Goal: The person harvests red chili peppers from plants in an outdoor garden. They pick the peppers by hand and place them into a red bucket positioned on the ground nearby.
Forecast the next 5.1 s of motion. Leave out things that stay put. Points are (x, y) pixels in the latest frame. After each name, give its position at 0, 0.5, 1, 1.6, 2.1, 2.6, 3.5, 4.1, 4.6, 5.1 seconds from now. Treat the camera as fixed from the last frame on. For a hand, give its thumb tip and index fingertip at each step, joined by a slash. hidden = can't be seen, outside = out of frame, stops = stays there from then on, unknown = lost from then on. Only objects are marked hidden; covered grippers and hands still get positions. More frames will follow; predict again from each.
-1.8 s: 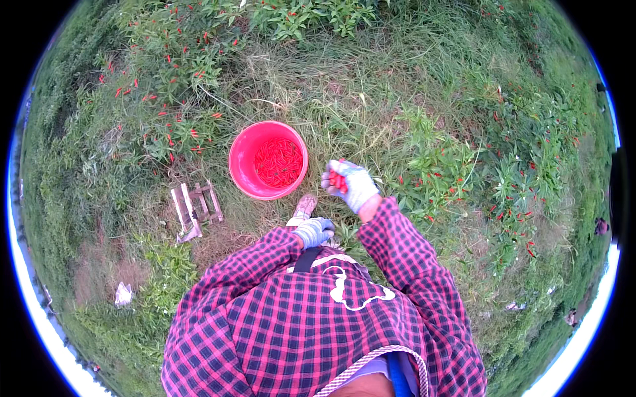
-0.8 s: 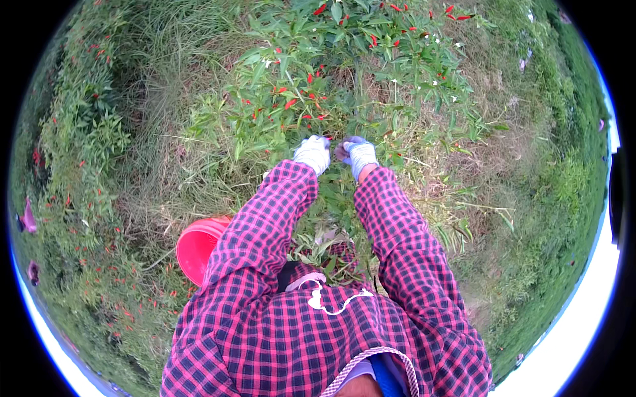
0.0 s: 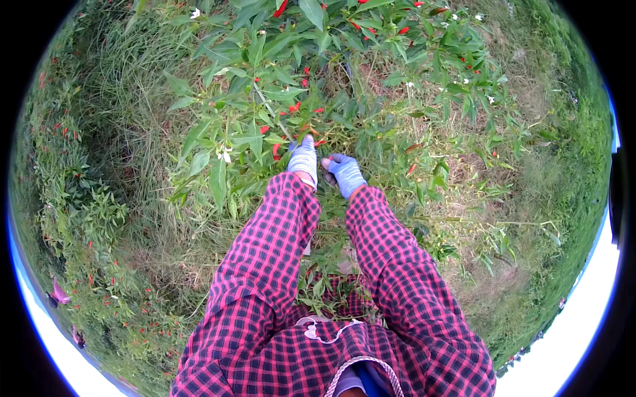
handful of red chili peppers: (334, 151) (337, 151) (362, 155) (360, 157) (367, 160) (383, 169) (324, 132) (319, 132) (371, 155) (318, 133)
left hand: (310, 138)/(306, 141) (326, 152)/(330, 141) (316, 153)/(314, 143) (316, 146)/(310, 131) (324, 158)/(327, 159) (315, 166)/(319, 166) (301, 171)/(295, 163) (280, 131)/(287, 129) (295, 166)/(303, 166) (305, 185)/(315, 183)
right hand: (328, 160)/(329, 163) (327, 151)/(332, 144) (368, 145)/(364, 150) (363, 142)/(357, 143) (352, 158)/(352, 155) (364, 165)/(362, 162) (312, 137)/(312, 125) (321, 126)/(317, 131) (379, 144)/(368, 145) (307, 144)/(314, 128)

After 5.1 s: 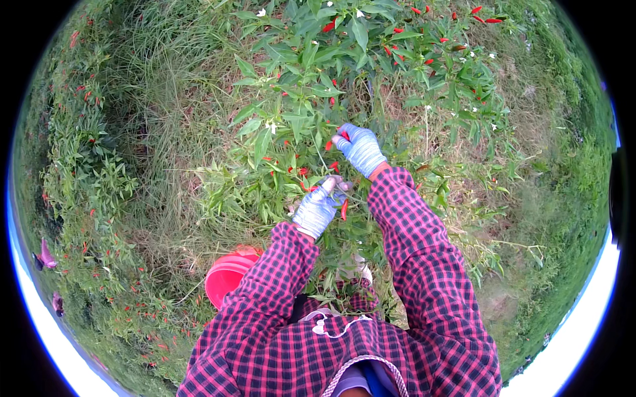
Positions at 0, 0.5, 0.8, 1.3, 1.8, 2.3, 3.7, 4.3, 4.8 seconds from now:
handful of red chili peppers: (344, 136) (318, 154) (375, 146) (364, 174) (360, 179) (382, 174) (395, 200) (339, 145) (345, 134)
left hand: (329, 182)/(338, 181) (334, 185)/(342, 184) (326, 176)/(333, 173) (349, 164)/(358, 156) (333, 144)/(342, 140) (350, 158)/(353, 148) (391, 193)/(394, 183) (372, 234)/(378, 229) (325, 159)/(316, 141)
right hand: (333, 144)/(340, 131) (320, 157)/(322, 143) (374, 134)/(367, 141) (354, 180)/(358, 167) (360, 182)/(356, 164) (382, 165)/(373, 163) (399, 180)/(384, 181) (327, 149)/(336, 153) (337, 136)/(337, 135)

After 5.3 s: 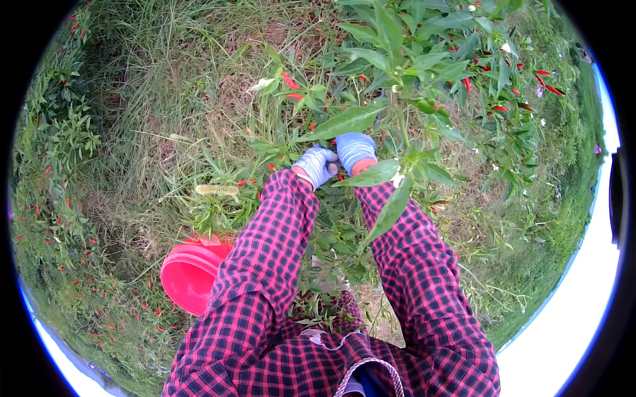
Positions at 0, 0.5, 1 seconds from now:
handful of red chili peppers: (375, 141) (385, 147) (377, 158)
left hand: (331, 146)/(334, 144) (339, 146)/(339, 135) (327, 159)/(326, 151)
right hand: (341, 145)/(343, 137) (383, 139)/(381, 145) (380, 148)/(373, 151)

